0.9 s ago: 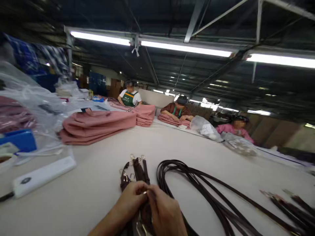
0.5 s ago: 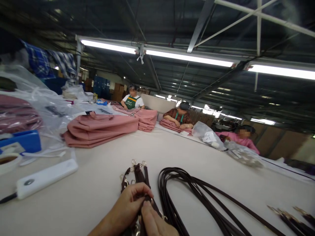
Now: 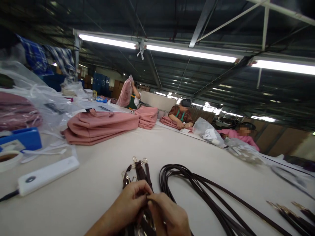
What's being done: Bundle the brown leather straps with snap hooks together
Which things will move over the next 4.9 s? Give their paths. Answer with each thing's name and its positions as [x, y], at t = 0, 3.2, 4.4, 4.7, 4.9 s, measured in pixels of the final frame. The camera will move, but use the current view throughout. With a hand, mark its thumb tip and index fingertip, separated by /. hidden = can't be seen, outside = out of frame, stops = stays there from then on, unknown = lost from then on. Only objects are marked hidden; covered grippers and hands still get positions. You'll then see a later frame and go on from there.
brown leather strap with buckle and snap hooks: [148, 198] [153, 189] [155, 188] [153, 191] [152, 192]
left hand: [151, 198]/[151, 198] [154, 197]/[155, 184] [150, 187]/[149, 198] [149, 194]/[145, 200] [147, 195]/[145, 200]
right hand: [152, 204]/[144, 202] [163, 192]/[157, 193] [166, 180]/[163, 182] [162, 184]/[160, 185] [161, 186]/[158, 188]

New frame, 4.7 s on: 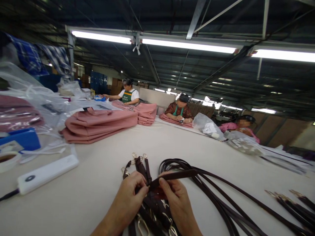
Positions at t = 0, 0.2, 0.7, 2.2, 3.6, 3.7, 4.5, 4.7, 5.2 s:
brown leather strap with buckle and snap hooks: [151, 186] [150, 187] [147, 192] [146, 185] [152, 189] [152, 189] [150, 188] [149, 187] [146, 187]
left hand: [146, 189]/[142, 195] [145, 190]/[143, 195] [145, 186]/[144, 194] [148, 183]/[144, 180] [146, 195]/[152, 193] [144, 193]/[149, 195] [142, 188]/[147, 194] [143, 188]/[146, 196] [140, 188]/[143, 196]
right hand: [160, 179]/[158, 180] [158, 180]/[156, 182] [154, 198]/[146, 189] [147, 200]/[138, 198] [151, 183]/[154, 186] [152, 183]/[154, 184] [159, 177]/[152, 180] [157, 180]/[150, 181] [153, 184]/[147, 185]

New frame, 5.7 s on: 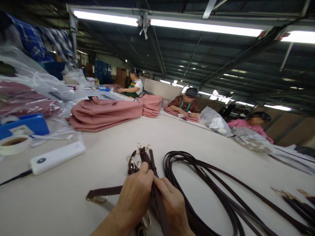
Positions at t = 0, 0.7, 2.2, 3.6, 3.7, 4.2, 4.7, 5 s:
brown leather strap with buckle and snap hooks: [153, 182] [152, 177] [145, 168] [157, 176] [158, 178] [154, 179] [159, 180] [158, 183]
left hand: [144, 181]/[151, 185] [151, 174]/[150, 182] [141, 170]/[147, 160] [155, 184]/[157, 176] [155, 184]/[158, 177] [155, 186]/[155, 178] [152, 186]/[156, 180] [154, 189]/[158, 182]
right hand: [155, 186]/[148, 177] [157, 185]/[150, 180] [162, 176]/[151, 166] [166, 178]/[157, 175] [166, 177]/[160, 181] [160, 181]/[158, 186] [167, 174]/[166, 175] [167, 182]/[163, 176]

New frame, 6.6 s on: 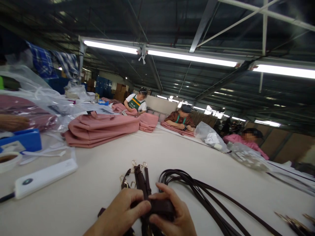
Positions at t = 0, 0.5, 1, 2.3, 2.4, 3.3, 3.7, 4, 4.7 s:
brown leather strap with buckle and snap hooks: [157, 206] [153, 215] [150, 199] [152, 206] [153, 205] [154, 209] [153, 206] [154, 207] [149, 206]
left hand: [149, 200]/[138, 212] [159, 215]/[143, 226] [141, 185]/[128, 198] [146, 221]/[151, 212] [146, 219]/[152, 209] [145, 217]/[149, 217] [147, 213]/[153, 212] [149, 212]/[156, 209] [148, 212]/[154, 208]

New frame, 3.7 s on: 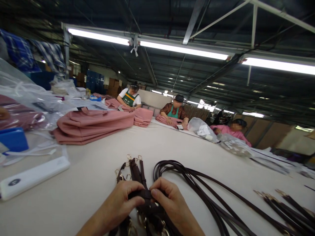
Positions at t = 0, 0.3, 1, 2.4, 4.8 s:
brown leather strap with buckle and snap hooks: [146, 195] [147, 195] [143, 194] [144, 204] [122, 194]
left hand: [141, 201]/[147, 199] [143, 200]/[150, 197] [142, 200]/[147, 196] [136, 205]/[139, 207] [127, 170]/[124, 173]
right hand: [152, 191]/[152, 196] [152, 192]/[152, 197] [147, 190]/[146, 194] [152, 201]/[149, 214] outside

